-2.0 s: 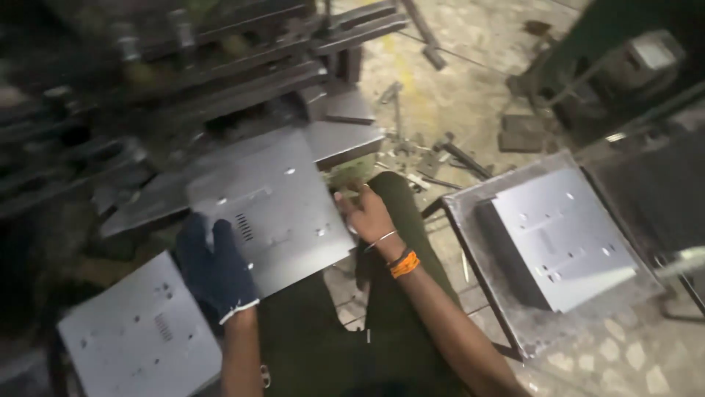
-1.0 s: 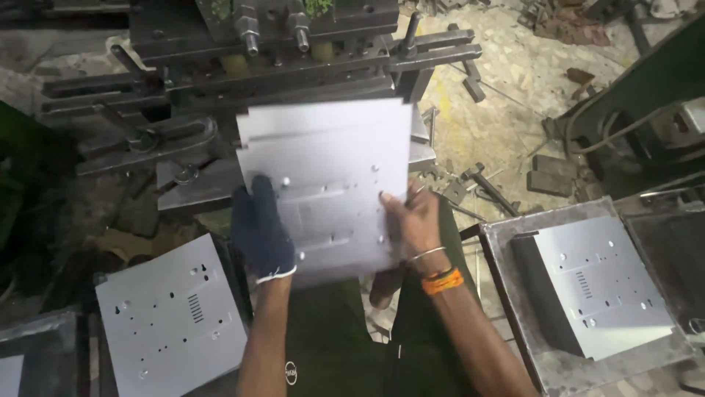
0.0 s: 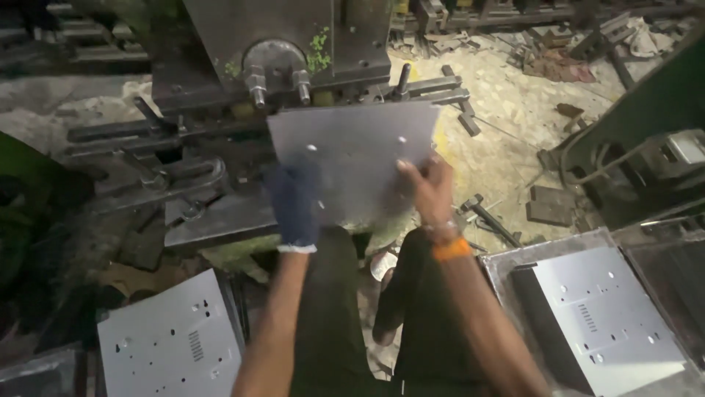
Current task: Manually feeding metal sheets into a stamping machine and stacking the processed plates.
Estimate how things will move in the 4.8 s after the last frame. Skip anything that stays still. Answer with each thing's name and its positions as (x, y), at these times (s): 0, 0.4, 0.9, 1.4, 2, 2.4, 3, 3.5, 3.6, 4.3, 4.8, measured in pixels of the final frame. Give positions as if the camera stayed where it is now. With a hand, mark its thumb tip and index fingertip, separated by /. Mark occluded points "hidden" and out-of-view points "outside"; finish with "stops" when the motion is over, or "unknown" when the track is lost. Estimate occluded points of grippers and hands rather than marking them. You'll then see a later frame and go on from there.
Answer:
bunch of perforated metal sheets: (352, 165) (516, 276) (618, 309) (606, 298) (595, 296) stops
perforated metal sheet: (171, 342) (171, 342) (171, 342) (171, 342) (171, 342) (179, 324) (152, 368) (306, 215) (307, 185) (302, 185) (301, 187)
left hand: (307, 172)/(298, 171) (484, 280)/(487, 269) (594, 310)/(597, 300) (584, 293)/(597, 296) (336, 263)/(337, 246) (115, 348)/(85, 373) (122, 394)/outside (262, 230)/(266, 214) (262, 196)/(266, 188) (247, 187)/(251, 181) (246, 188)/(252, 183)
right hand: (403, 163)/(411, 161) (545, 236)/(544, 247) (621, 283)/(654, 282) (612, 271)/(634, 276) (360, 254)/(360, 246) (240, 317)/(255, 302) (199, 379)/(201, 357) (360, 191)/(361, 197) (364, 166)/(372, 168) (353, 164)/(363, 171) (348, 163)/(363, 176)

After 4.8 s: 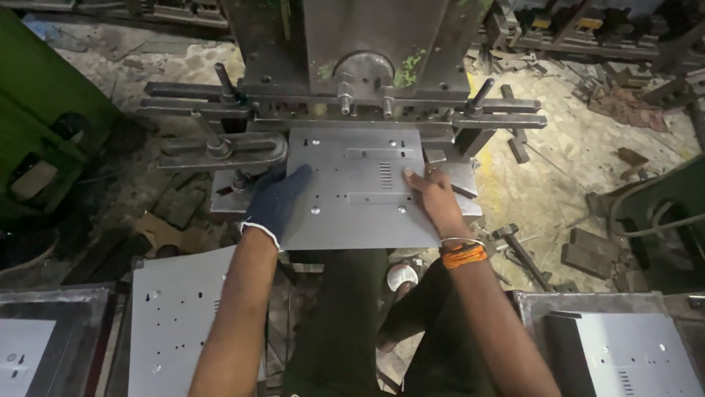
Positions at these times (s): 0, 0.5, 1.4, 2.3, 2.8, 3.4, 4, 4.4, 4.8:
perforated metal sheet: (357, 184) (354, 248) (356, 187) (352, 191) (350, 267) stops
perforated metal sheet: (182, 322) (182, 322) (182, 322) (182, 322) (182, 322) (185, 327) (357, 248) (359, 176) (361, 176)
left hand: (306, 173)/(310, 169) (293, 220)/(329, 199) (311, 171)/(314, 156) (306, 184)/(309, 182) (244, 241)/(234, 235) (140, 330)/(143, 358) (302, 261)/(296, 225) (307, 171)/(311, 163) (310, 174)/(313, 170)
right hand: (408, 171)/(418, 188) (374, 216)/(371, 168) (416, 171)/(418, 184) (408, 178)/(405, 178) (394, 232)/(397, 218) (208, 354)/(235, 325) (412, 241)/(414, 232) (414, 169)/(417, 176) (413, 169)/(417, 177)

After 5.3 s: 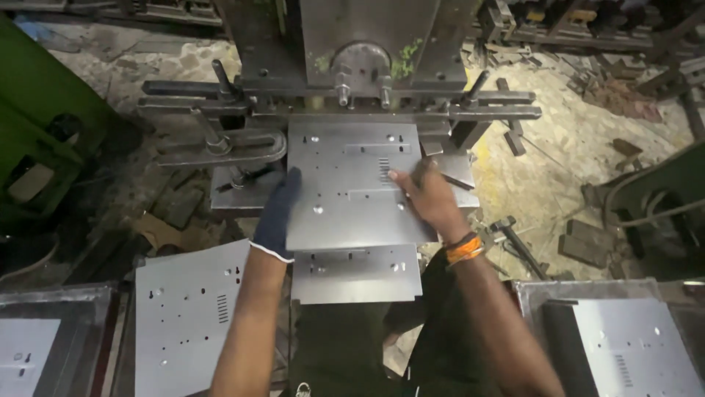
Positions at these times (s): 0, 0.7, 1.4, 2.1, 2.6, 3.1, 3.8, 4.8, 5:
perforated metal sheet: (357, 183) (371, 217) (357, 186) (358, 185) (349, 197) (348, 286) stops
perforated metal sheet: (192, 318) (192, 318) (192, 318) (192, 318) (192, 318) (190, 338) (286, 287) (358, 180) (355, 184)
left hand: (302, 174)/(314, 168) (327, 222)/(335, 208) (312, 167)/(318, 157) (314, 154)/(318, 147) (304, 168)/(306, 159) (151, 317)/(118, 336) (233, 308)/(224, 278) (307, 174)/(311, 169) (304, 174)/(311, 162)
right hand: (394, 174)/(411, 176) (432, 209)/(443, 187) (432, 175)/(430, 170) (424, 172)/(422, 167) (418, 176)/(423, 164) (237, 326)/(260, 295) (359, 294)/(368, 268) (411, 171)/(425, 172) (397, 176)/(421, 165)

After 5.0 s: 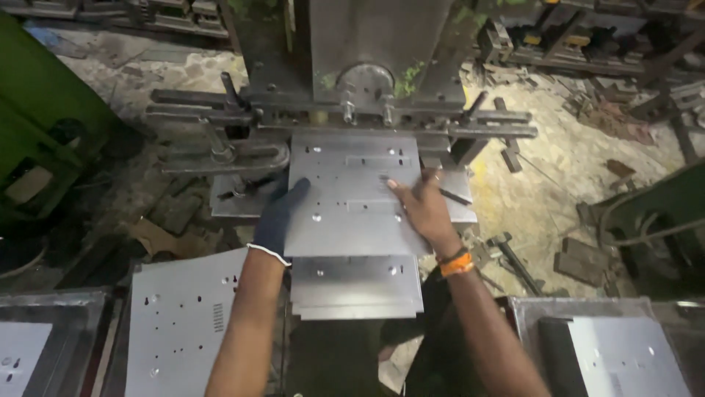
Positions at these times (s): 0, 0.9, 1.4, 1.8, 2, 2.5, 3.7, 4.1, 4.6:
perforated metal sheet: (355, 194) (368, 194) (357, 200) (341, 275) stops
perforated metal sheet: (187, 324) (187, 324) (187, 324) (187, 324) (187, 324) (184, 332) (358, 187) (355, 190) (358, 197)
left hand: (305, 183)/(311, 171) (323, 175)/(327, 172) (311, 176)/(308, 168) (253, 233)/(247, 225) (177, 284)/(151, 278) (142, 335)/(139, 363) (313, 173)/(313, 170) (309, 171)/(310, 165) (301, 169)/(314, 167)
right hand: (394, 187)/(417, 177) (421, 186)/(419, 191) (411, 190)/(421, 196) (392, 225)/(401, 204) (300, 298)/(288, 276) (204, 379)/(221, 344) (410, 199)/(413, 185) (410, 197)/(413, 184) (403, 194)/(428, 180)

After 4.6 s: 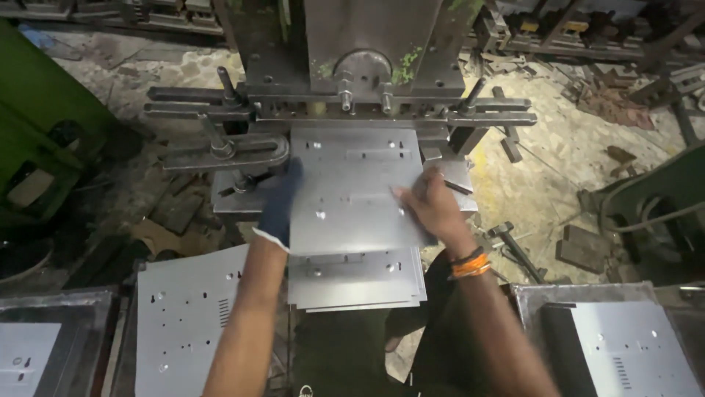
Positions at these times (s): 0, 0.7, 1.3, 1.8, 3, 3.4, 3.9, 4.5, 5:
perforated metal sheet: (357, 190) (392, 270) (361, 183) (356, 182) (339, 258) stops
left hand: (299, 162)/(313, 160) (348, 257)/(359, 213) (305, 172)/(307, 163) (303, 168)/(304, 160) (159, 325)/(137, 345) (145, 327)/(142, 352) (165, 326)/(145, 350) (163, 356)/(162, 354) (160, 354)/(160, 353)
right hand: (401, 186)/(427, 171) (419, 222)/(445, 188) (411, 180)/(410, 179) (404, 175)/(402, 162) (229, 345)/(235, 328) (198, 370)/(233, 323) (214, 372)/(224, 343) (219, 372)/(235, 338) (228, 355)/(231, 340)

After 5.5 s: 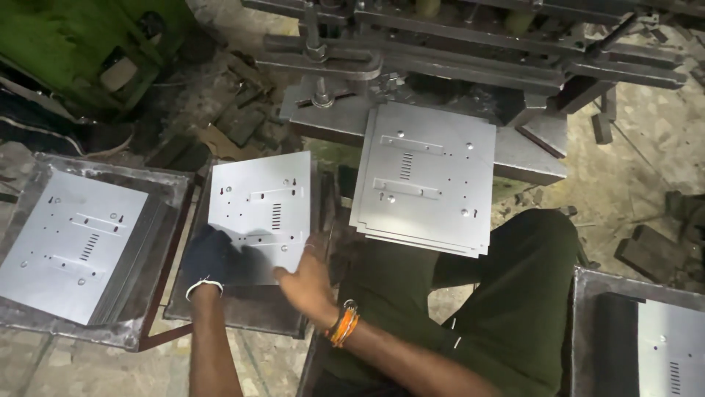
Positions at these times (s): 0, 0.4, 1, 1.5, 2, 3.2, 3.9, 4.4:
perforated metal sheet: (259, 218) (258, 217) (258, 222) (261, 225) (240, 212) (459, 104) (438, 194) (476, 113)
left hand: (228, 249)/(224, 243) (224, 239)/(223, 238) (209, 220)/(211, 223) (195, 208)/(192, 229) (153, 196)/(161, 200) (406, 84)/(406, 78) (391, 138)/(418, 142) (428, 108)/(431, 95)
right hand: (274, 267)/(289, 245) (267, 269)/(289, 232) (298, 253)/(299, 242) (306, 265)/(310, 256) (286, 253)/(298, 226) (520, 106)/(517, 108) (441, 155)/(451, 108) (531, 126)/(524, 118)

